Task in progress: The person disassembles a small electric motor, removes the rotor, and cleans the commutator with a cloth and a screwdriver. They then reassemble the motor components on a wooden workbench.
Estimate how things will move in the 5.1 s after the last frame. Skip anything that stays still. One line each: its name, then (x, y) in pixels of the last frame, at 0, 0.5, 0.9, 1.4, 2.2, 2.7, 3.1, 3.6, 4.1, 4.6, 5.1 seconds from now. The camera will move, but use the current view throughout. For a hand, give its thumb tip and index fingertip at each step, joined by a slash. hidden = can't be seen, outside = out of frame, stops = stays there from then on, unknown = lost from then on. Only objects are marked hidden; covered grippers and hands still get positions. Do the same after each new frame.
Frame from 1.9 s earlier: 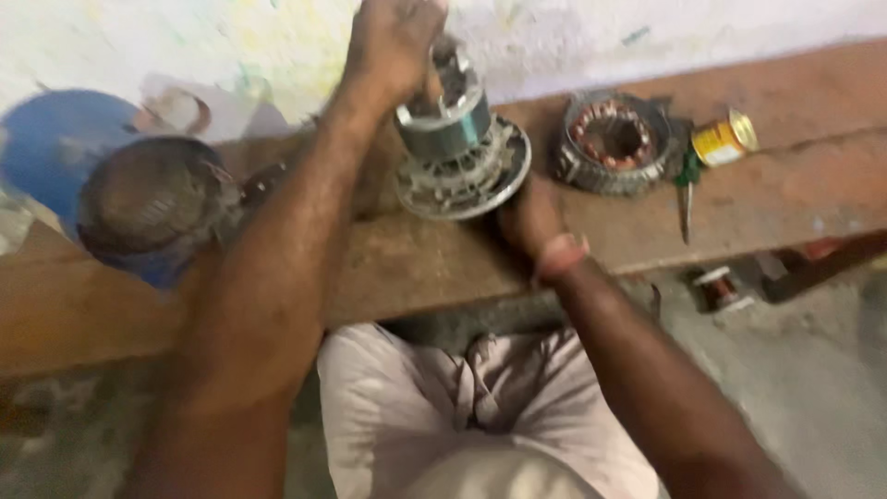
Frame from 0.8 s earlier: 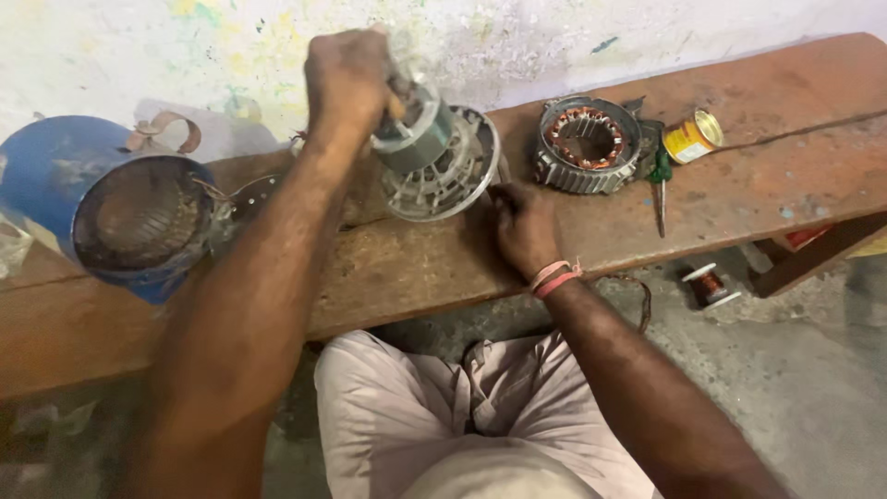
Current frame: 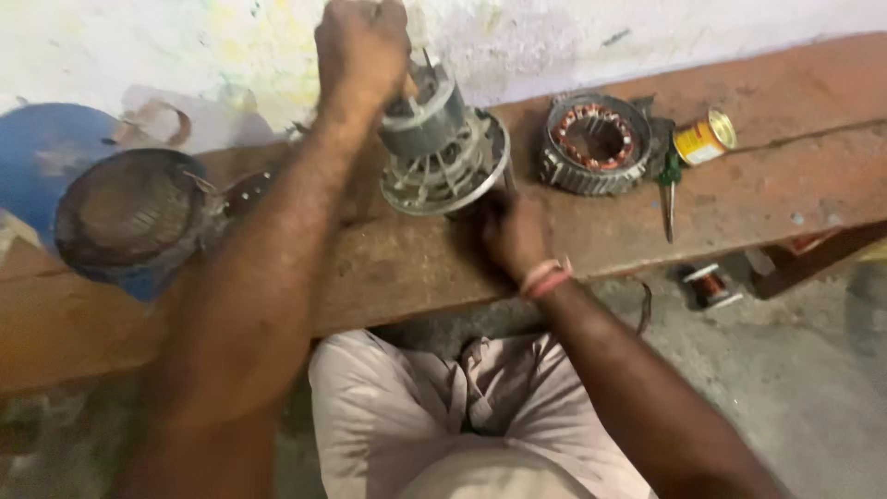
short rusty metal file: (509, 180) (511, 178) (513, 176) (515, 174) hidden hidden (516, 178) (527, 180) (540, 182) (519, 185) (505, 207)
left hand: outside/(396, 17) outside/(391, 6) outside/(394, 20) outside/(390, 11) (379, 0)/(383, 32) outside outside outside/(403, 24) outside/(393, 47) outside/(414, 50) outside/(401, 44)
right hand: (494, 204)/(487, 180) (490, 201)/(497, 191) (487, 197)/(497, 193) (492, 192)/(492, 177) (496, 186)/(508, 178) (486, 190)/(484, 178) (492, 190)/(498, 161) (495, 203)/(506, 190) (541, 195)/(538, 177) (527, 195)/(526, 180) (499, 202)/(494, 184)

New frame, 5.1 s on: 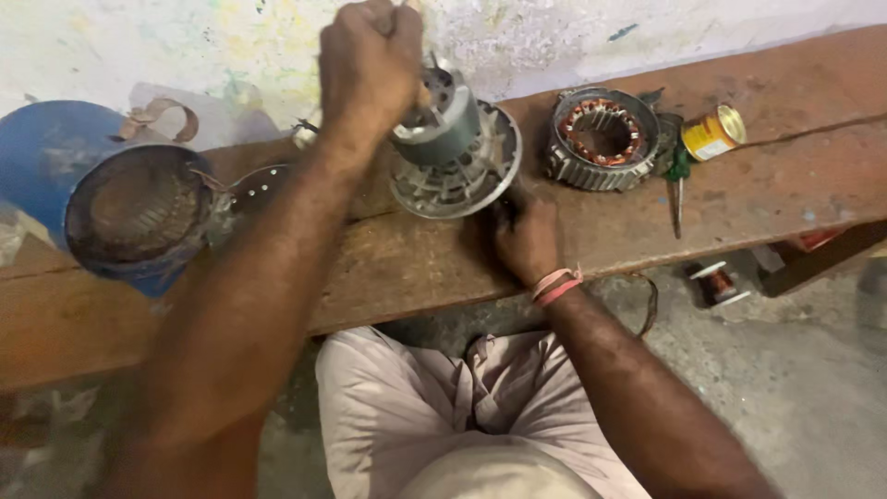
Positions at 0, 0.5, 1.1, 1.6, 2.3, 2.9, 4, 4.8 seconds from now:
short rusty metal file: (504, 208) (509, 199) (515, 189) hidden hidden hidden hidden (511, 172)
left hand: outside/(399, 46) (415, 11)/(419, 56) (402, 12)/(407, 53) outside/(397, 30) outside/(386, 15) outside/(397, 34) (396, 1)/(409, 39) outside/(395, 34)
right hand: (498, 203)/(494, 185) (488, 199)/(493, 181) (488, 207)/(484, 185) (487, 210)/(492, 204) (486, 211)/(494, 208) (489, 197)/(496, 177) (481, 207)/(484, 192) (480, 197)/(481, 178)

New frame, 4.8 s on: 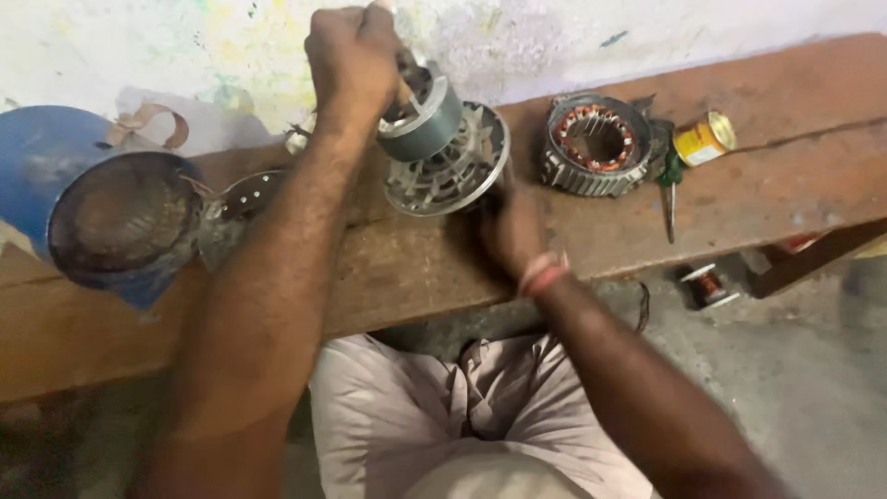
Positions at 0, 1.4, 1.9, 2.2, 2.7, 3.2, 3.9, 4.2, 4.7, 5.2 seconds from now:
motor rotor with end cover and pulley: (434, 140) (432, 141) (409, 150) (450, 167) (451, 166) (424, 148) (418, 153) (419, 159) (423, 149) (425, 155)
short rusty metal file: (507, 180) (510, 179) (561, 220) stops
dark dirty rag: (660, 139) (660, 139) (660, 139) (660, 139) (660, 139) (660, 139) (660, 139) (660, 139) (646, 101) (652, 104)
left hand: outside/(393, 43) outside/(391, 32) (352, 54)/(343, 89) (429, 87)/(411, 83) (396, 72)/(393, 88) (364, 96)/(368, 104) (374, 92)/(372, 111) (356, 88)/(348, 113) (381, 106)/(369, 99) (386, 110)/(375, 106)
right hand: (477, 205)/(478, 186) (498, 184)/(496, 171) (572, 218)/(578, 199) (574, 217)/(580, 204) (576, 215)/(582, 202) (571, 219)/(581, 202) (570, 215)/(579, 202) (647, 116)/(651, 89) (638, 137)/(633, 109) (676, 108)/(676, 92)

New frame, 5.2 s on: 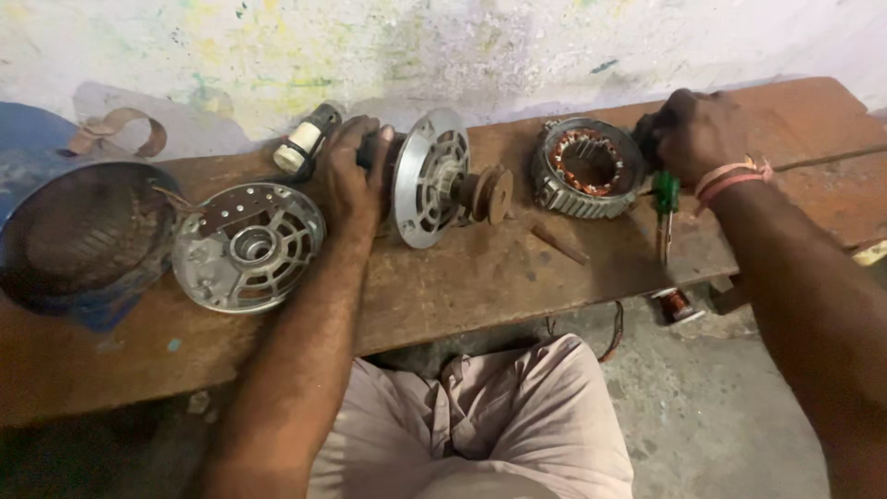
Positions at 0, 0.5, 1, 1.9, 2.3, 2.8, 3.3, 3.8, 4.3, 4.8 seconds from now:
dark dirty rag: (651, 134) (650, 135) (717, 97) (463, 187) (449, 172) (492, 162) (449, 204) (447, 233) (486, 161) (515, 137)
stator with copper windings: (588, 168) (588, 168) (574, 150) (564, 147) stops
left hand: (387, 132)/(372, 126) (582, 216)/(585, 170) (612, 205)/(584, 167) (424, 158)/(410, 115) (429, 171)/(423, 131) (426, 169)/(417, 130) stops
right hand: (665, 134)/(665, 119) (642, 126)/(655, 116) (716, 89)/(729, 76) (483, 239)/(473, 197) (469, 201)/(482, 193) (566, 132)/(573, 141) (510, 190)/(507, 185) (449, 272)/(467, 225) (503, 202)/(515, 185) (520, 214)/(525, 175)

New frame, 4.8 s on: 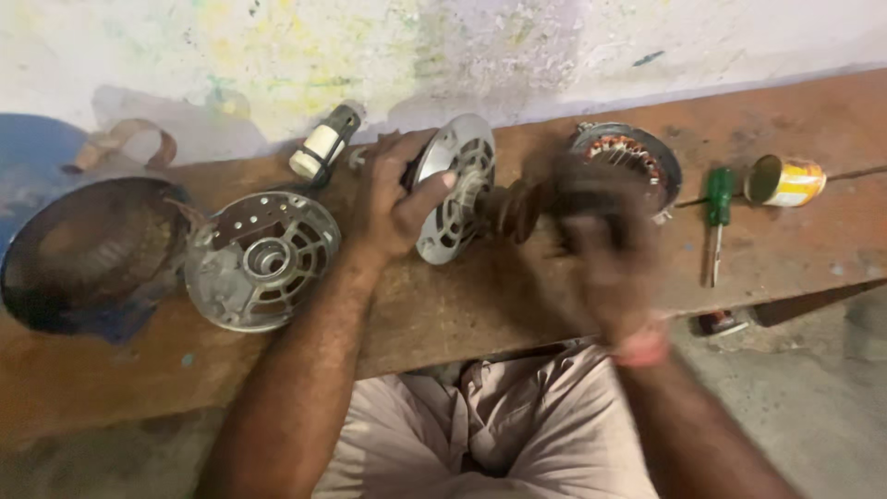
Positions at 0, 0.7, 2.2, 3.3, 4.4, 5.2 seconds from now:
motor rotor with end cover and pulley: (455, 189) (455, 188) (448, 190) (457, 179) (443, 221) (451, 192)
dark dirty rag: (582, 194) (510, 209) (465, 204) (447, 204) (438, 136) (562, 66)
left hand: (449, 179)/(444, 135) (452, 184)/(449, 144) (453, 178)/(449, 132) (446, 208)/(434, 145) (446, 206)/(437, 144) (440, 181)/(434, 142)
right hand: (556, 241)/(564, 199) (490, 230)/(497, 208) (477, 239)/(474, 194) (444, 248)/(449, 231) (455, 164)/(447, 155) (532, 121)/(531, 86)

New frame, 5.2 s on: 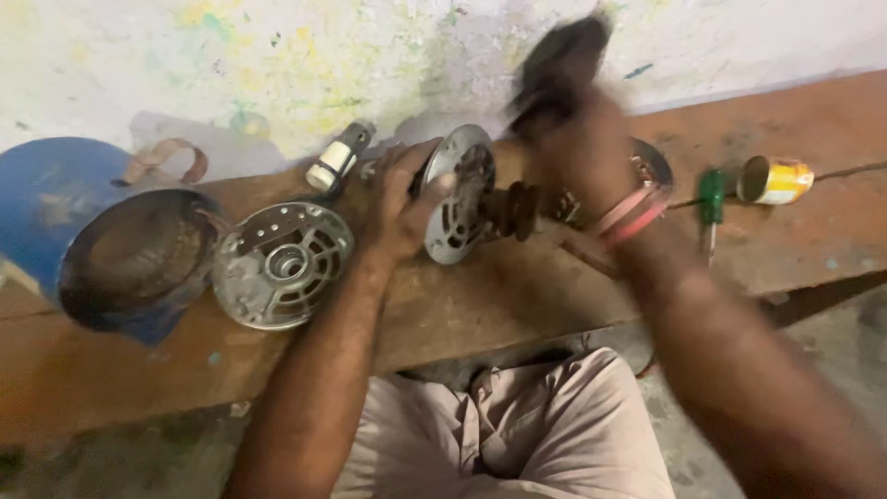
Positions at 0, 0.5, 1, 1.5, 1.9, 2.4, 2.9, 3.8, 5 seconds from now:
dark dirty rag: (559, 72) (465, 260) (490, 235) (551, 209) (517, 199) (578, 155) (512, 209) (516, 210) (488, 216)
left hand: (449, 179)/(443, 144) (437, 159)/(446, 140) (436, 159)/(443, 137) (436, 155)/(442, 135) (442, 161)/(444, 139) (443, 162)/(445, 139) stops
right hand: (533, 123)/(531, 91) (460, 279)/(462, 260) (477, 235)/(493, 204) (594, 220)/(582, 189) (498, 211)/(495, 184) (551, 178)/(557, 156) (526, 163)/(534, 176) (538, 162)/(541, 186) (501, 203)/(504, 180)

